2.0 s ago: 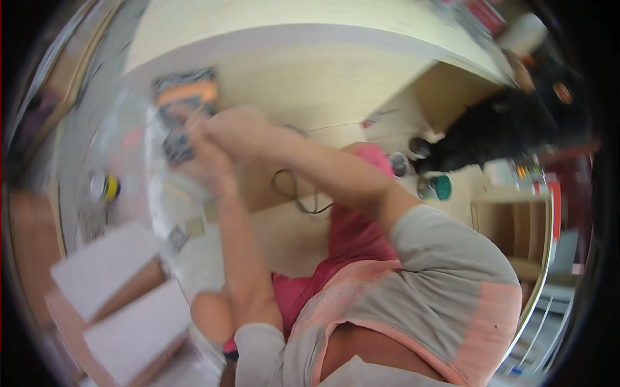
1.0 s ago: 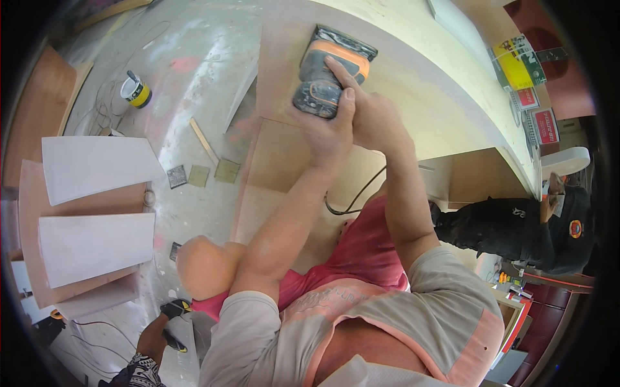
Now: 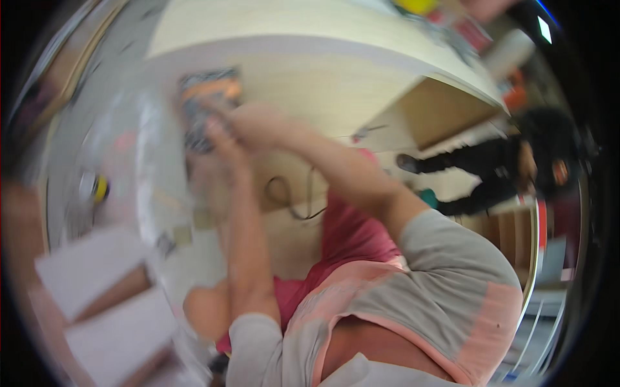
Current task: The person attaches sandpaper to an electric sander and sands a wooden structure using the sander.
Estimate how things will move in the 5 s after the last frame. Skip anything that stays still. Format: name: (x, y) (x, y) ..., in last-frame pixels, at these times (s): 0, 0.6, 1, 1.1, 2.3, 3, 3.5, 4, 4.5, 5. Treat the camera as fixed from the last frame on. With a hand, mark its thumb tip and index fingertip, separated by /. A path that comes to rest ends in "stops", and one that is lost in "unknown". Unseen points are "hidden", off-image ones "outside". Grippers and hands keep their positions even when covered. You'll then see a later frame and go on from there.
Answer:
orange and grey electric sander: (207, 104) (210, 97) (187, 118) (185, 113) (213, 89) (207, 90) (191, 142) (169, 123) (163, 125) (182, 154)
left hand: (208, 123)/(187, 136) (220, 109)/(194, 127) (187, 129)/(175, 149) (186, 125)/(173, 144) (248, 99)/(201, 110) (240, 89)/(195, 112) (191, 149)/(191, 159) (171, 141)/(166, 158) (170, 130)/(144, 155) (174, 166)/(172, 181)
right hand: (225, 141)/(203, 100) (236, 129)/(205, 88) (213, 145)/(179, 108) (210, 143)/(179, 105) (234, 127)/(230, 72) (232, 122)/(226, 70) (223, 173)/(200, 138) (212, 161)/(192, 139) (232, 159)/(214, 141) (307, 43)/(337, 21)

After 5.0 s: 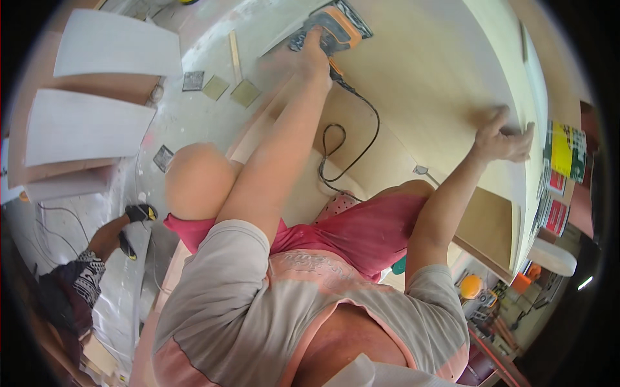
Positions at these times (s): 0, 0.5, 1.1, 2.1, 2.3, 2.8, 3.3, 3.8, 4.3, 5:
orange and grey electric sander: (332, 30) (321, 59) (335, 21) outside (334, 1) outside outside (411, 43) (376, 18) (319, 57)
left hand: (317, 30)/(295, 35) (303, 58)/(307, 62) (319, 21)/(296, 28) outside outside/(285, 3) outside outside (416, 53)/(395, 9) (382, 45)/(352, 3) (313, 64)/(287, 63)
right hand: (502, 105)/(530, 124) (506, 111)/(525, 123) (497, 101)/(515, 112) (494, 106)/(514, 111) (492, 101)/(513, 107) (477, 86)/(502, 94) (461, 89)/(487, 97) (437, 124)/(454, 118) (452, 192)/(470, 182) (526, 116)/(532, 124)

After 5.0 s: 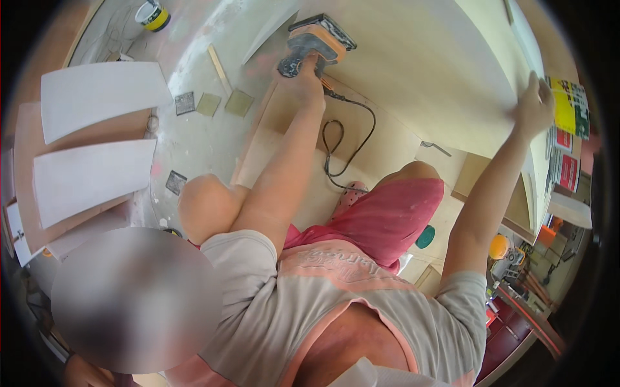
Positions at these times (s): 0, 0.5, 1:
orange and grey electric sander: (318, 45) (313, 66) (315, 70)
left hand: (315, 53)/(285, 57) (311, 74)/(307, 72) (314, 83)/(310, 77)
right hand: (532, 76)/(538, 82) (538, 85)/(538, 90) (541, 87)/(540, 90)

